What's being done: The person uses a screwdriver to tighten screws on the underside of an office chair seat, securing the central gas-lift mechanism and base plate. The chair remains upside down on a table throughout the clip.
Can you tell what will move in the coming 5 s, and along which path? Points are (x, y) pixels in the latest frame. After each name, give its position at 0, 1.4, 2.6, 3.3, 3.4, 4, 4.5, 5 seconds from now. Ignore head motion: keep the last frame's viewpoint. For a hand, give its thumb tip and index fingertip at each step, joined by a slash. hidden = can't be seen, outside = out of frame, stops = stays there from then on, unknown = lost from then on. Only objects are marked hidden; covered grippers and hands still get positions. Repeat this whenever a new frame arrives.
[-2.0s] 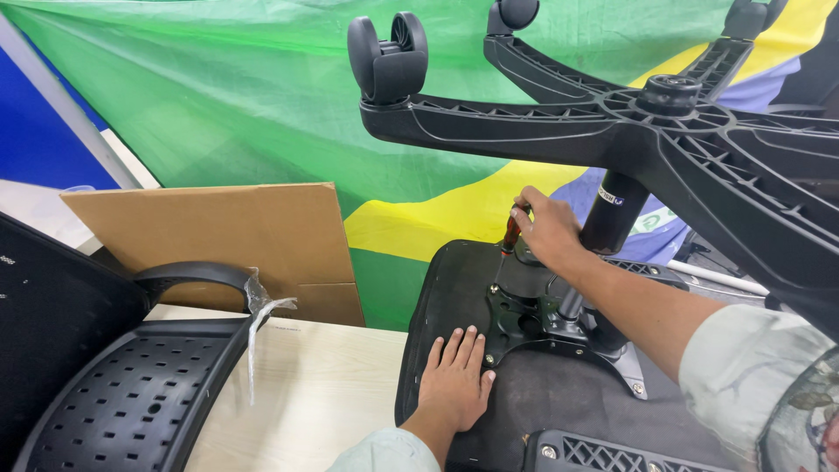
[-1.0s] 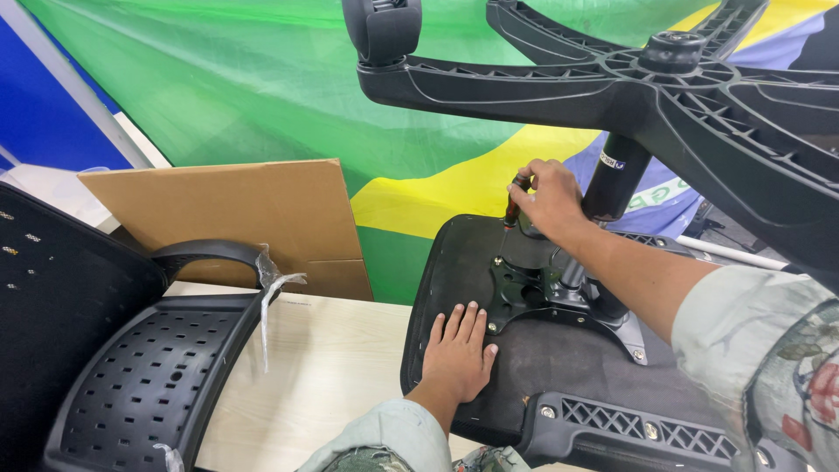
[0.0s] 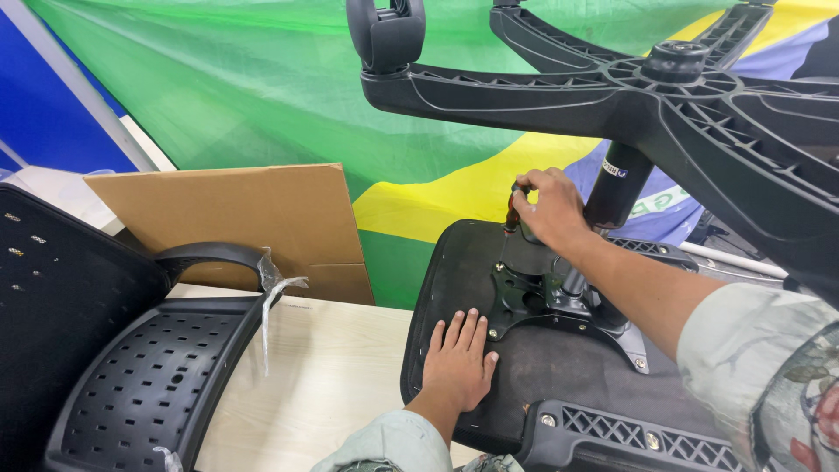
left hand: (493, 353)/(481, 317) (495, 362)/(492, 328) (508, 252)/(498, 233) (527, 235)/(527, 222) (531, 235)/(529, 221) (537, 237)/(524, 218) (527, 262)/(509, 249) (514, 319)/(497, 287)
right hand: (517, 196)/(521, 181) (517, 196)/(523, 183) (512, 191)/(522, 173) (505, 194)/(540, 193) (503, 193)/(539, 193) (508, 192)/(519, 178) (513, 206)/(525, 179) (506, 225)/(521, 174)

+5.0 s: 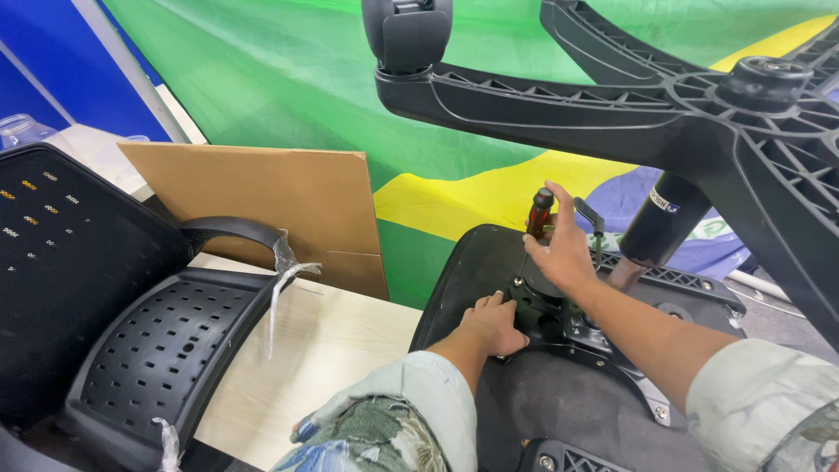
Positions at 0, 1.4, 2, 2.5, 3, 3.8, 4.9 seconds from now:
left hand: (525, 340)/(510, 302) (531, 382)/(513, 335) (531, 378)/(514, 340) (532, 359)/(513, 344) (529, 361)/(506, 340) (522, 361)/(508, 339) (521, 361)/(509, 342)
right hand: (528, 241)/(552, 185) (531, 241)/(560, 190) (529, 248)/(551, 192) (533, 234)/(547, 193) (545, 214)/(552, 195) (541, 202)/(543, 192) (531, 205)/(548, 197)

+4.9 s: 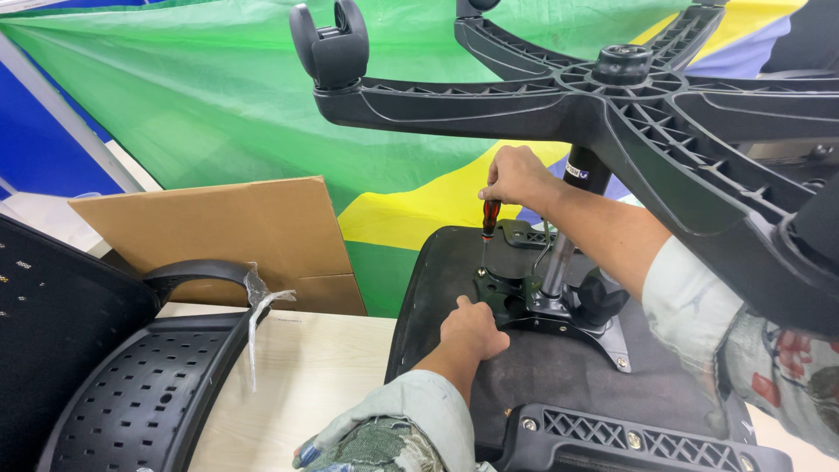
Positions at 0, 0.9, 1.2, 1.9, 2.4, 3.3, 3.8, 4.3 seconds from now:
left hand: (495, 339)/(483, 325) (493, 332)/(486, 320) (491, 326)/(485, 320) (507, 233)/(490, 215) (489, 219)/(485, 216) (487, 332)/(476, 312) (486, 350)/(483, 316) (482, 361)/(492, 331)
right hand: (482, 196)/(496, 188) (485, 191)/(507, 200) (503, 183)/(513, 192) (502, 178)/(511, 188) (489, 183)/(507, 196) (489, 235)/(515, 178) (493, 241)/(509, 188) (495, 216)/(499, 187)

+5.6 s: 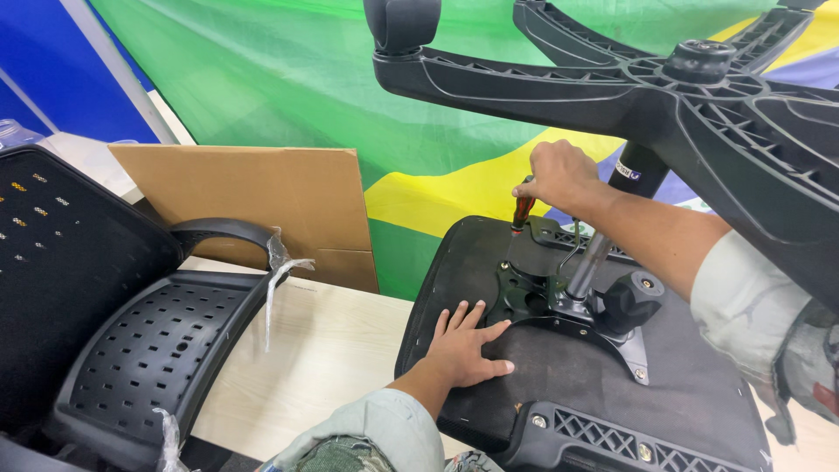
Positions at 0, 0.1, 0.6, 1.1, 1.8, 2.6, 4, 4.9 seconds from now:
left hand: (511, 372)/(507, 323) (512, 372)/(507, 323) (512, 370)/(508, 323) (512, 372)/(507, 323) (511, 372)/(506, 325) (506, 341)/(502, 334) (493, 352)/(479, 319) (471, 327)/(411, 296)
right hand: (518, 196)/(546, 181) (517, 194)/(547, 180) (523, 181)/(547, 186) (514, 181)/(539, 186) (518, 187)/(543, 172) (533, 186)/(541, 182) (529, 190)/(537, 186) (522, 184)/(547, 190)

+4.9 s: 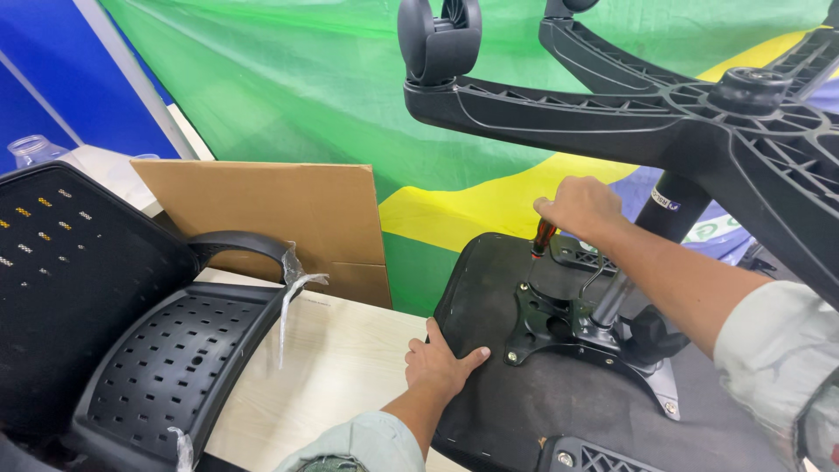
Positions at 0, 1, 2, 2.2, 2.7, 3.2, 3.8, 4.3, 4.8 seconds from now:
left hand: (489, 355)/(426, 319) (489, 355)/(426, 321) (487, 353)/(425, 319) (487, 351)/(425, 318) (487, 350)/(464, 299) (496, 359)/(498, 329) (497, 356)/(497, 329) (500, 351)/(500, 323) (506, 334)/(500, 313)
right hand: (543, 205)/(569, 211) (547, 207)/(561, 187) (539, 241)/(563, 190) (539, 241)/(564, 189) (537, 240)/(558, 187) (535, 232)/(553, 193) (556, 204)/(563, 205) (553, 208)/(562, 206) (543, 211)/(562, 214)

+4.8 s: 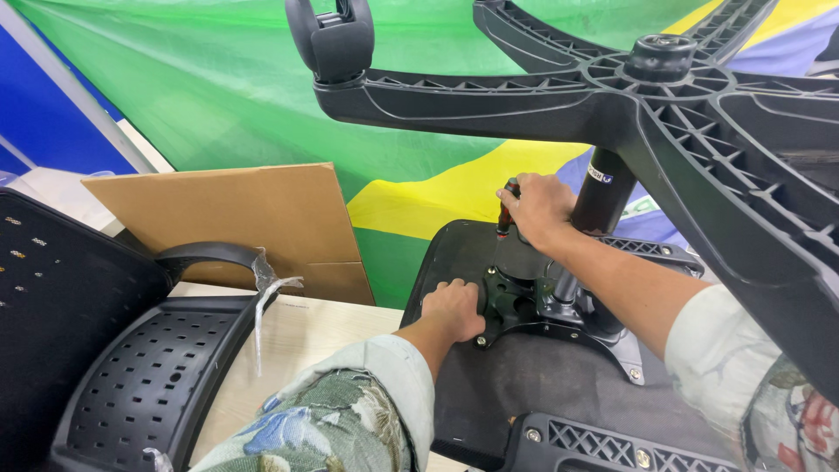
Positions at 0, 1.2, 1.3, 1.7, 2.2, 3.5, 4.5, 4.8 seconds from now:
left hand: (474, 319)/(469, 299) (502, 228)/(500, 223) (500, 226)/(500, 222) (498, 232)/(498, 221) (501, 235)/(495, 225) (473, 277)/(474, 262) (504, 236)/(489, 222) (497, 230)/(489, 220)
right hand: (499, 194)/(519, 195) (497, 222)/(512, 174) (497, 224)/(507, 173) (499, 229)/(509, 173) (499, 204)/(518, 180) (487, 199)/(499, 177) (483, 185)/(521, 184) (482, 189)/(522, 185)

